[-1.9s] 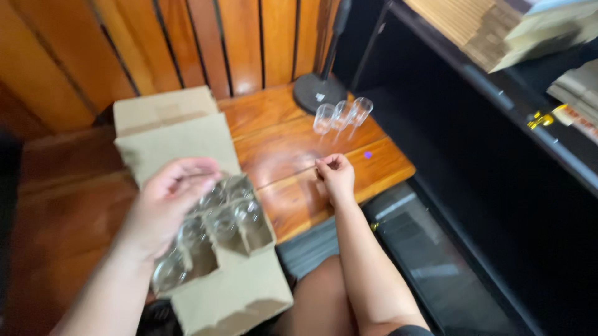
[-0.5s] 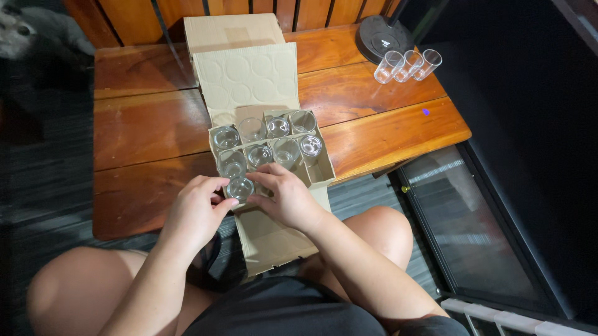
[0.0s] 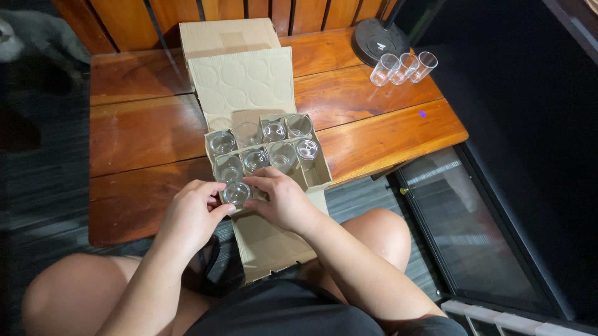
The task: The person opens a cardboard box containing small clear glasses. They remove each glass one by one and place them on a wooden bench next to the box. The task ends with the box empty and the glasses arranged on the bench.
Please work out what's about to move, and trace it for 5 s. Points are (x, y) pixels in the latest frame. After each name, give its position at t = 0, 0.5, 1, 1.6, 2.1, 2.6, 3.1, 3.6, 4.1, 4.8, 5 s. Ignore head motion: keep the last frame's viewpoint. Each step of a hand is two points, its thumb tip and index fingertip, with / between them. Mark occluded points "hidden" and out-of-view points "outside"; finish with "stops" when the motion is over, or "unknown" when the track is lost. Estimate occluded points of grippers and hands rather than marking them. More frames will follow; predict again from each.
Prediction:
small clear glass: (235, 194) (236, 195) (237, 194) (238, 191) (245, 174) (303, 144) (354, 107) (366, 84) (369, 72) stops
left hand: (229, 208)/(223, 187) (230, 210)/(224, 188) (230, 210)/(224, 188) (236, 206)/(225, 185) (246, 180)/(240, 153) (308, 155)/(285, 134) (359, 127)/(337, 101) (362, 97)/(353, 80) (369, 84)/(363, 68) (371, 82)/(360, 66) (370, 84)/(353, 69)
right hand: (244, 205)/(245, 182) (249, 204)/(245, 183) (247, 206)/(244, 182) (246, 207)/(244, 179) (252, 191)/(258, 160) (295, 166)/(320, 125) (344, 125)/(369, 102) (357, 96)/(373, 84) (360, 84)/(375, 73) stops

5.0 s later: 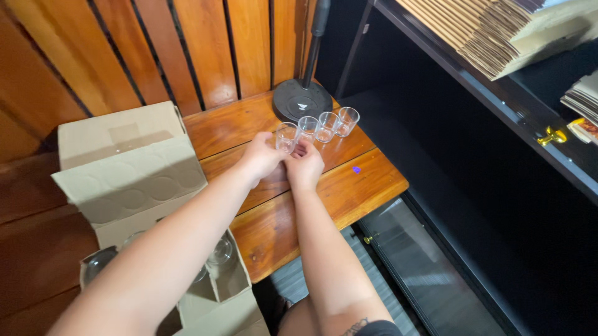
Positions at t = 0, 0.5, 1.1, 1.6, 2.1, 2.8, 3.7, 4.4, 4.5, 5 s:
small clear glass: (221, 250) (221, 250) (221, 250) (221, 250) (221, 250) (217, 249) (218, 249) (222, 247) (227, 247) (293, 231)
left hand: (290, 153)/(273, 137) (210, 206)/(203, 185) (209, 275)/(201, 247) (217, 273)/(200, 246) (216, 272)/(201, 245) (215, 273)/(202, 245) (216, 273)/(201, 246) (210, 268)/(205, 241) (210, 266)/(212, 239) (287, 234)/(283, 222)
right hand: (282, 149)/(298, 141) (283, 167)/(290, 158) (215, 274)/(222, 241) (220, 268)/(223, 237) (221, 268)/(223, 237) (222, 266)/(224, 236) (219, 272)/(221, 237) (215, 271)/(228, 231) (219, 270)/(235, 229) (289, 253)/(323, 213)

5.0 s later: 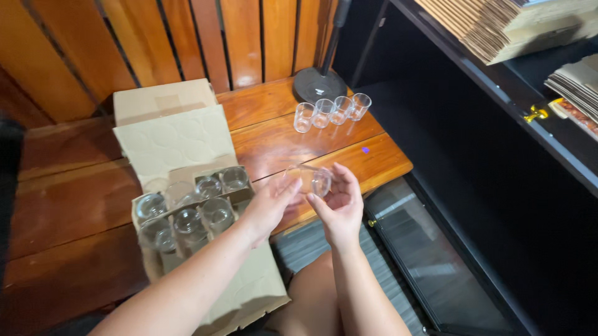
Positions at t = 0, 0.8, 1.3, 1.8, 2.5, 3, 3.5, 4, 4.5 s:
small clear glass: (309, 181) (359, 143) (369, 123) stops
left hand: (306, 177)/(301, 174) (362, 152)/(354, 134) (376, 142)/(364, 124) (378, 140)/(363, 124) (350, 150)/(345, 134) (219, 198)/(219, 180) (219, 221)/(208, 198) (222, 224)/(205, 198) (217, 222)/(205, 198)
right hand: (306, 197)/(335, 167) (348, 152)/(369, 140) (356, 129)/(375, 119) (360, 126)/(377, 119) (368, 135)/(381, 129) (291, 181)/(296, 168) (225, 226)/(228, 194) stops

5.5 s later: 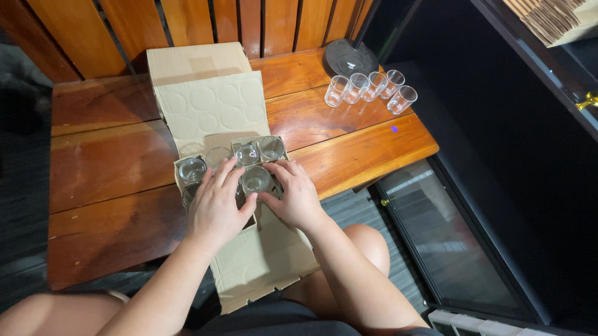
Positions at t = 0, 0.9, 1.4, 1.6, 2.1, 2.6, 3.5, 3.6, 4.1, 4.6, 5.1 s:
small clear glass: (256, 181) (256, 181) (256, 181) (256, 181) (256, 181) (256, 180) (265, 171) (270, 168) (326, 143) (382, 118) (390, 102)
left hand: (255, 196)/(243, 170) (255, 195)/(242, 172) (255, 194)/(242, 171) (255, 194)/(242, 172) (255, 194)/(242, 172) (254, 195)/(243, 173) (263, 189)/(253, 158) (271, 186)/(261, 152) (327, 162)/(324, 122) (385, 132)/(375, 105) (391, 120)/(377, 105)
right hand: (263, 196)/(265, 166) (263, 197)/(264, 166) (262, 197)/(265, 166) (261, 197)/(266, 166) (262, 198)/(265, 166) (259, 199)/(264, 168) (266, 190)/(272, 160) (271, 187)/(280, 156) (316, 157)/(337, 132) (364, 132)/(392, 113) (380, 116)/(397, 102)

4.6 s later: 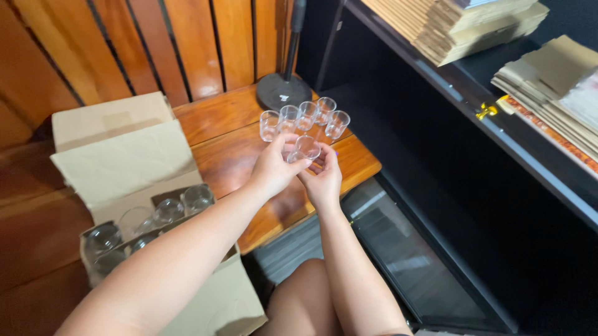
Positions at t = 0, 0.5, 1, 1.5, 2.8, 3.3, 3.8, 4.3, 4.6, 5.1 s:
small clear glass: (305, 150) (319, 130) (321, 128) (323, 126) (314, 130) stops
left hand: (311, 164)/(299, 138) (325, 147)/(311, 133) (325, 143)/(309, 132) (326, 143)/(310, 130) (145, 243)/(135, 228) (141, 260)/(126, 237) (147, 260)/(129, 237) stops
right hand: (292, 165)/(317, 143) (313, 145)/(327, 129) (308, 139)/(330, 127) (313, 135)/(331, 127) (223, 206)/(222, 192) (148, 270)/(145, 238) (157, 263)/(150, 235) stops

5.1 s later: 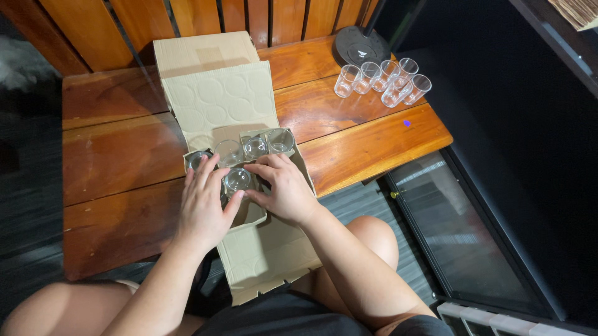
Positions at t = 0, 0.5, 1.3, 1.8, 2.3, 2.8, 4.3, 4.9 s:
small clear glass: (237, 182) (237, 182) (238, 181) (243, 174) (291, 159) (338, 141) (377, 93) (379, 92)
left hand: (242, 193)/(227, 171) (242, 192)/(227, 171) (235, 188)/(226, 173) (224, 178)/(231, 163) (284, 152)/(289, 151) (354, 143)/(330, 132) (387, 111)/(364, 93) (386, 114)/(365, 94)
right hand: (247, 194)/(247, 169) (247, 194)/(248, 169) (236, 199)/(246, 172) (239, 193)/(248, 159) (290, 179)/(307, 141) (330, 163)/(356, 130) (368, 103)/(387, 94) (368, 101)/(388, 95)

